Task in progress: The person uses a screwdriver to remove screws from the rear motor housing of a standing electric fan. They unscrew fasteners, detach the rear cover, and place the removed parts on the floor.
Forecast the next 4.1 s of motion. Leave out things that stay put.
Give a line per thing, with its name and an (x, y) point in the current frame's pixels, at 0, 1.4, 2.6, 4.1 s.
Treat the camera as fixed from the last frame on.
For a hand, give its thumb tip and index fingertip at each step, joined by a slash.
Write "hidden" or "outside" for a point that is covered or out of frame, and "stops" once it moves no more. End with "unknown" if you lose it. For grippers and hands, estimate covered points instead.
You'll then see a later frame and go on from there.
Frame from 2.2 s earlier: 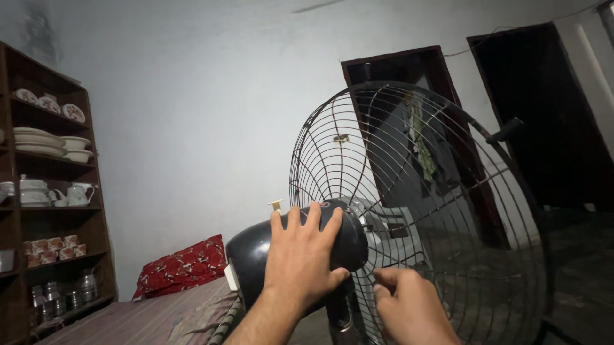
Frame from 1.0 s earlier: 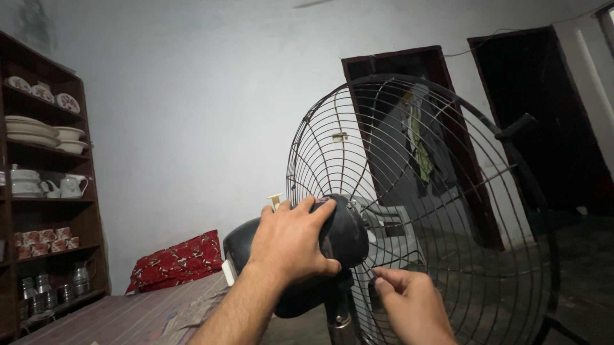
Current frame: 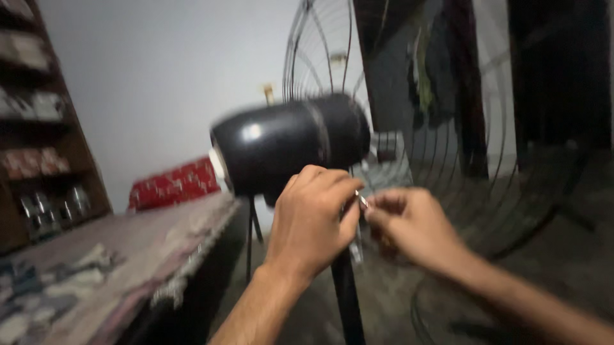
small translucent yellow screwdriver: (378, 226) hidden outside outside
small metal screw: (358, 194) hidden outside hidden
left hand: (354, 204)/(355, 187) outside outside outside/(363, 344)
right hand: (367, 211)/(362, 215) outside outside outside

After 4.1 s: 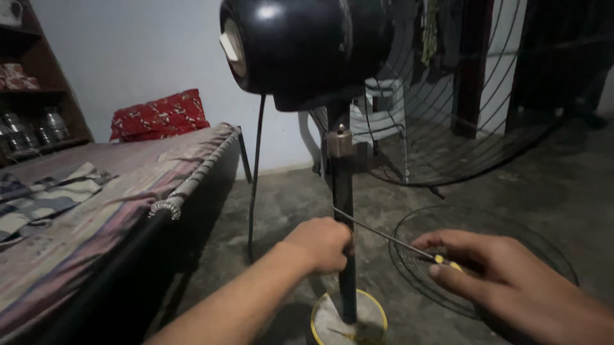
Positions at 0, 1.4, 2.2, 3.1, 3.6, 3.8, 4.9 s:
long screwdriver with black and yellow handle: (424, 254) (453, 239) (494, 153) (424, 125) (416, 135) (417, 141) (418, 145)
left hand: (342, 258)/(347, 253) (336, 197)/(335, 194) (356, 133)/(357, 121) (353, 63)/outside (354, 71)/outside (360, 73)/outside (356, 80)/outside
right hand: (422, 268)/(415, 253) (473, 245)/(448, 236) (505, 169)/(489, 166) (430, 142)/(416, 143) (417, 152)/(406, 152) (416, 157)/(407, 158) (415, 161)/(406, 161)

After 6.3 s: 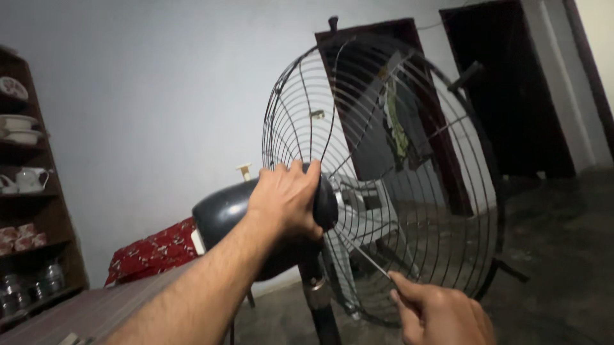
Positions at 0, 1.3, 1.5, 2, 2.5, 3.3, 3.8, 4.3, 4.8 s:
long screwdriver with black and yellow handle: (386, 274) (380, 281) (384, 276) (387, 276) (390, 286) (397, 287) (396, 293) (398, 295) (401, 291)
left hand: (315, 236)/(309, 169) (316, 237)/(311, 171) (317, 238)/(311, 173) (320, 233)/(314, 167) (351, 242)/(357, 252) (347, 239)/(350, 234) (345, 231)/(341, 224) stops
right hand: (400, 297)/(396, 280) (384, 303)/(382, 285) (403, 320)/(395, 284) (400, 299)/(396, 277) (396, 296)/(388, 276) (420, 307)/(415, 318) (416, 299)/(414, 328) (418, 315)/(421, 317) (423, 308)/(422, 319)

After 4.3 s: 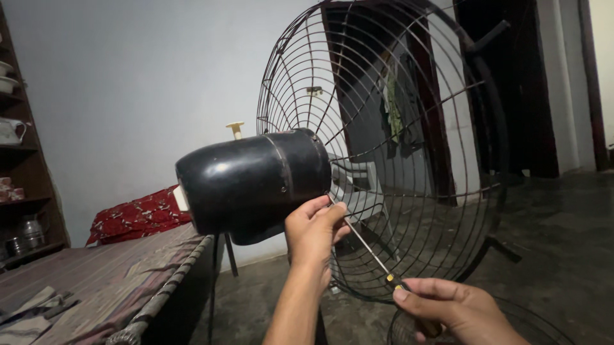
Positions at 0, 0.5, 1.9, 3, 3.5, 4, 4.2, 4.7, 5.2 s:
long screwdriver with black and yellow handle: (386, 271) (388, 268) (382, 264) (385, 265) (395, 263) (390, 257) (393, 254) (396, 260) (397, 262)
left hand: (340, 205)/(334, 196) (339, 204)/(333, 194) (337, 202)/(337, 196) (335, 202)/(331, 199) (336, 201)/(330, 209) (333, 197)/(327, 201) (330, 197)/(324, 196) (324, 194)/(328, 196) (323, 193)/(330, 196)
right hand: (404, 292)/(407, 295) (410, 286)/(406, 297) (409, 284)/(403, 302) (413, 280)/(410, 285) (418, 289)/(414, 277) (409, 272)/(406, 261) (414, 266)/(414, 256) (416, 284)/(409, 271) (420, 290)/(416, 272)

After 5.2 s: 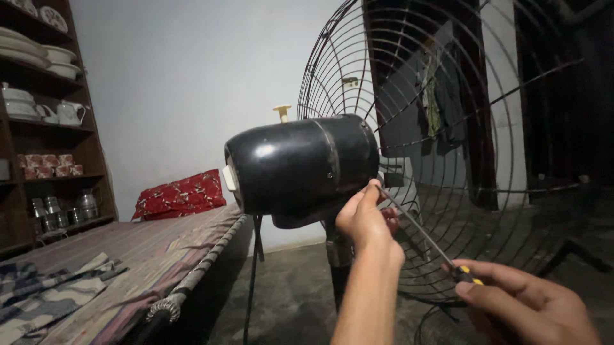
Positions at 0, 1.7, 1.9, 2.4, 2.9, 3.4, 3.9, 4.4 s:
long screwdriver with black and yellow handle: (448, 261) (415, 269) (414, 270) (415, 265) (431, 268) (429, 264) (431, 268) (435, 269)
left hand: (373, 182)/(380, 186) (370, 191)/(366, 188) (370, 191)/(366, 186) (374, 189)/(369, 183) (380, 192)/(372, 186) stops
right hand: (475, 293)/(470, 274) (421, 286)/(409, 267) (419, 289)/(408, 269) (437, 277)/(426, 274) (464, 289)/(441, 299) (459, 277)/(437, 290) (454, 285)/(448, 301) (469, 285)/(443, 295)

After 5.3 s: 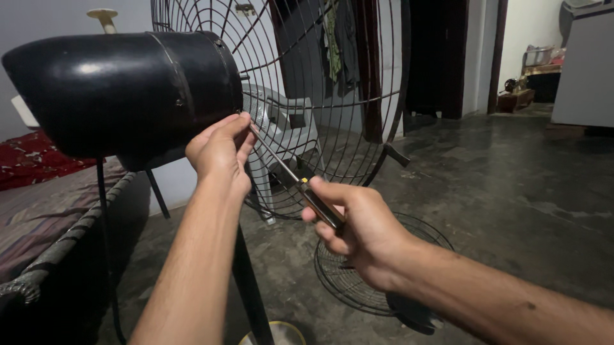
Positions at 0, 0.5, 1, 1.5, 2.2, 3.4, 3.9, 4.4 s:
left hand: (243, 116)/(240, 113) (245, 119)/(242, 117) (246, 117)/(248, 121) (249, 117)/(251, 123) (249, 119)/(252, 120) (249, 114)/(250, 114) (251, 113)/(249, 114) (245, 112)/(243, 112)
right hand: (318, 184)/(308, 201) (318, 189)/(311, 199) (327, 179)/(316, 206) (314, 192)/(312, 199) (312, 186)/(311, 195) (321, 196)/(309, 202) (310, 194)/(311, 193) (325, 184)/(318, 197)

